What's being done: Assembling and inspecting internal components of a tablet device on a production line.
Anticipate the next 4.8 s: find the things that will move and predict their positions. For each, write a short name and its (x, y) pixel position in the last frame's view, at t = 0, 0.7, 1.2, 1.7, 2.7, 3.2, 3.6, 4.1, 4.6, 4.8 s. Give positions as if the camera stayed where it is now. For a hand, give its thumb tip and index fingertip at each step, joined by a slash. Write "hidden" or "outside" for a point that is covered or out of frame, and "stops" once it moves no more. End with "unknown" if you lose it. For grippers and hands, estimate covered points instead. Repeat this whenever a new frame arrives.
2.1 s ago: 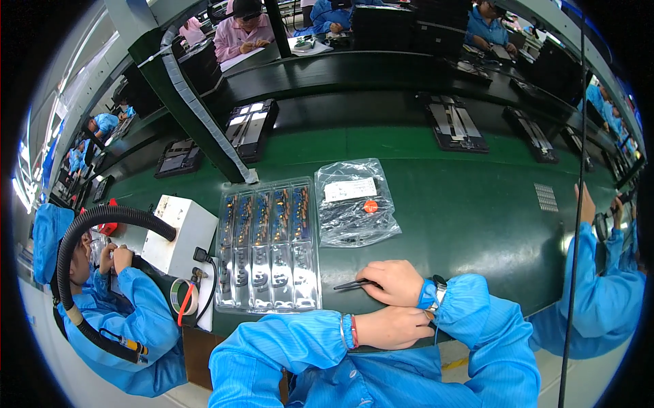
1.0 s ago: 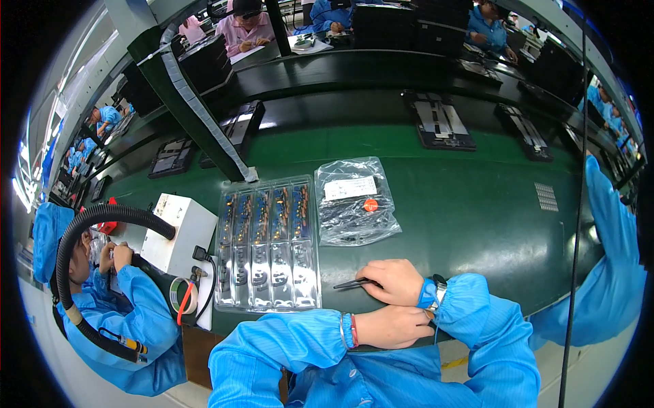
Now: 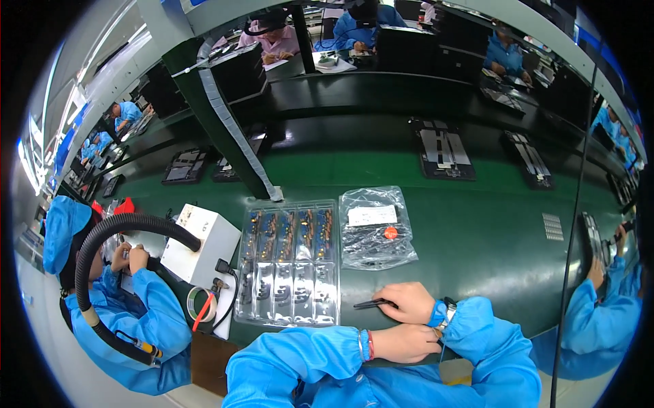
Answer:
black tweezers: (373, 304) (377, 306) (375, 305) (377, 305) (385, 296) (428, 288) (423, 175) (415, 159) (485, 326) (466, 338)
open-backed tablet: (443, 149) (443, 149) (443, 149) (443, 149) (443, 149) (443, 149) (384, 148) (381, 134) (458, 273) (433, 335)
black foam pad: hidden hidden hidden hidden hidden hidden (386, 171) (384, 157) (451, 277) (395, 334)
left hand: (425, 352)/(437, 349) (427, 353)/(439, 349) (427, 352)/(438, 348) (429, 354)/(441, 350) (431, 348)/(441, 346) (429, 354)/(440, 348) (427, 356)/(443, 349) (433, 358)/(450, 346) (425, 395)/(435, 391) outside
right hand: (382, 306)/(377, 298) (383, 309)/(378, 301) (382, 306)/(377, 300) (385, 307)/(380, 300) (391, 299)/(386, 293) (420, 284)/(415, 282) (417, 178)/(416, 159) (421, 159)/(412, 144) (482, 300)/(480, 288) (428, 361)/(412, 355)

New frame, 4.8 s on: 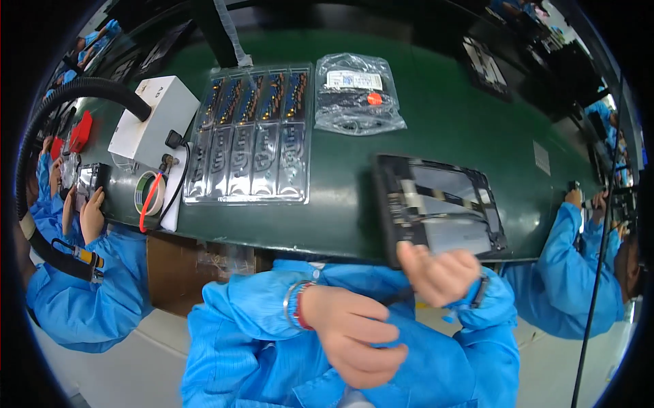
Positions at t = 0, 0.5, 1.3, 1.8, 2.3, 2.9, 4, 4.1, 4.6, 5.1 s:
black tweezers: (470, 230) (417, 255) (426, 125) (376, 117) (366, 124) (367, 303) (125, 270) (139, 254) (443, 131) (429, 150)
open-backed tablet: (441, 207) (395, 200) (381, 193) (373, 193) (372, 197) (384, 194) stops
black foam pad: (382, 212) (329, 200) hidden hidden hidden hidden hidden hidden hidden hidden
left hand: (381, 358)/(389, 361) (318, 245)/(310, 217) (346, 165)/(336, 141) (346, 153)/(334, 134) (344, 153)/(335, 136) (256, 205)/(256, 179) (116, 286)/(112, 272) (125, 272)/(120, 257) (380, 164)/(382, 141) (382, 163)/(384, 145)
right hand: (419, 257)/(404, 244) (403, 238)/(417, 218) (387, 123)/(391, 134) (356, 124)/(351, 112) (351, 129)/(345, 118) (347, 318)/(342, 303) (114, 272)/(115, 273) (109, 254)/(109, 253) (417, 132)/(412, 124) (408, 153)/(406, 146)

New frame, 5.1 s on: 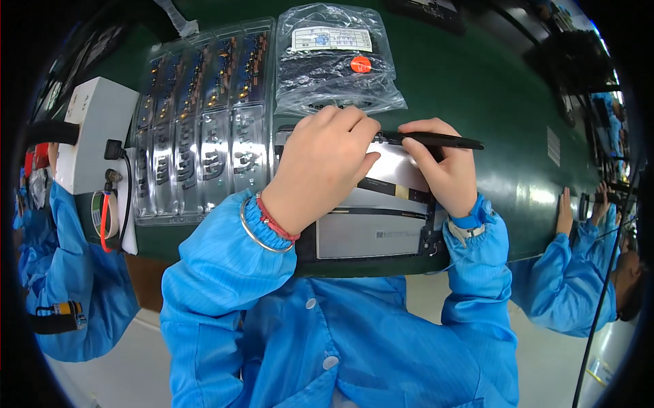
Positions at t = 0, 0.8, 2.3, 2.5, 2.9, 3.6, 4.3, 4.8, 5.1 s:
black tweezers: (434, 140) (435, 142) (501, 190) (472, 304) (399, 248) (353, 310) (361, 295) (366, 315) (393, 317)
thin black flex cable: hidden hidden (142, 98) (134, 78) (334, 254) (349, 235) (306, 245) (316, 276) (331, 301)
left hand: (369, 154)/(372, 130) (365, 154)/(371, 126) (127, 66)/(130, 60) (150, 195)/(144, 189) (333, 305)/(338, 302) (306, 283)/(320, 270) (150, 304)/(148, 301) (275, 275)/(265, 261) (301, 296)/(308, 286)
right hand: (405, 141)/(402, 131) (405, 144)/(402, 131) (478, 155)/(461, 149) (430, 293)/(408, 293) (339, 257)/(316, 244) (331, 281)/(325, 260) (336, 280)/(318, 265) (322, 307)/(304, 294) (324, 297)/(321, 283)

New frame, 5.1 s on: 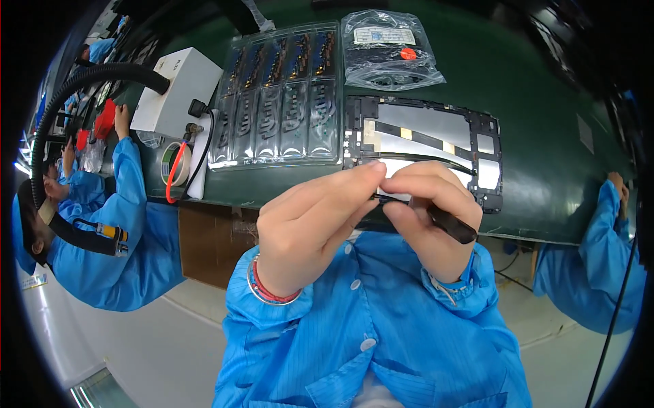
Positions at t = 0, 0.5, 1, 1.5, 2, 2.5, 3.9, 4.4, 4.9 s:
black tweezers: (446, 221) (444, 271) (486, 231) (553, 210) (444, 123) (435, 142) (510, 121) (456, 116) (449, 147)
open-backed tablet: (422, 153) (422, 153) (422, 153) (422, 153) (422, 153) (415, 154) (426, 158) (424, 154) (420, 169)
thin black flex cable: (390, 199) (385, 199) (422, 228) (504, 207) (429, 103) (437, 107) (472, 115) hidden hidden
left hand: (364, 197)/(374, 167) (373, 201)/(368, 190) (308, 142)/(310, 136) (320, 107)/(318, 106) (411, 94)/(418, 88) (414, 110)/(431, 75) (431, 134)/(431, 131) (455, 236)/(483, 213) (409, 235)/(427, 231)
right hand: (384, 204)/(383, 176) (375, 222)/(387, 204) (434, 205)/(439, 198) (533, 180)/(534, 173) (446, 113)/(437, 99) (444, 125)/(438, 113) (494, 126)/(499, 114) (468, 116)/(445, 95) (452, 142)/(441, 125)

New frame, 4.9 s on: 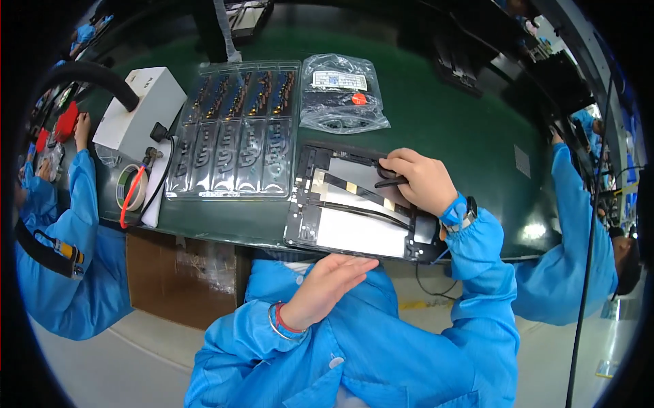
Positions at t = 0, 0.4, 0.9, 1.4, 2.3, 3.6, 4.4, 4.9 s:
black tweezers: (391, 183) (467, 148) (425, 157) (388, 166) (488, 224) (425, 82) hidden hidden
open-backed tablet: (365, 204) (429, 135) (450, 177) (374, 189) (400, 190) (293, 25) stops
black foam pad: hidden (308, 198) (308, 198) (308, 198) (377, 250) (296, 23) hidden hidden
left hand: (356, 264)/(371, 259) (422, 244)/(423, 197) (410, 244)/(470, 214) (409, 223)/(419, 217) (317, 244)/(314, 213) (308, 190)/(331, 171) (401, 200)/(411, 180) (404, 206)/(415, 192)
right hand: (395, 178)/(385, 163) (447, 135)/(442, 104) (451, 195)/(449, 170) (405, 171)/(391, 142) (469, 217)/(465, 199) (396, 79)/(400, 59) (415, 169)/(407, 157) (437, 83)/(427, 63)

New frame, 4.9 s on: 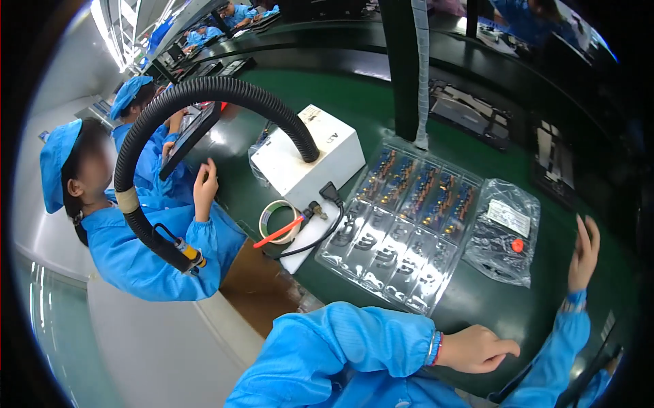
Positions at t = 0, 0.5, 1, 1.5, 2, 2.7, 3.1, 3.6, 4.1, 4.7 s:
black tweezers: hidden hidden hidden (438, 398) (416, 386) (517, 285) (509, 281) (528, 323) (496, 378) (498, 367)
open-backed tablet: (553, 160) (545, 145) (622, 217) (499, 375) (484, 348) (479, 330) (478, 331) (477, 333) (476, 349) (470, 349)
black foam pad: hidden hidden hidden (461, 344) (421, 336) stops
left hand: (498, 357)/(512, 352) (499, 361)/(514, 355) (495, 370)/(511, 366) (422, 382)/(434, 386) (466, 295)/(472, 287) (480, 292)/(475, 266) unknown
right hand: (578, 240)/(579, 218) (558, 187)/(560, 163) (625, 240)/(631, 215) (470, 379)/(466, 366) (426, 366)/(428, 352) (498, 278)/(499, 262) (495, 278)/(499, 264) (513, 315)/(517, 300) (486, 369)/(497, 358) (492, 357)/(501, 344)

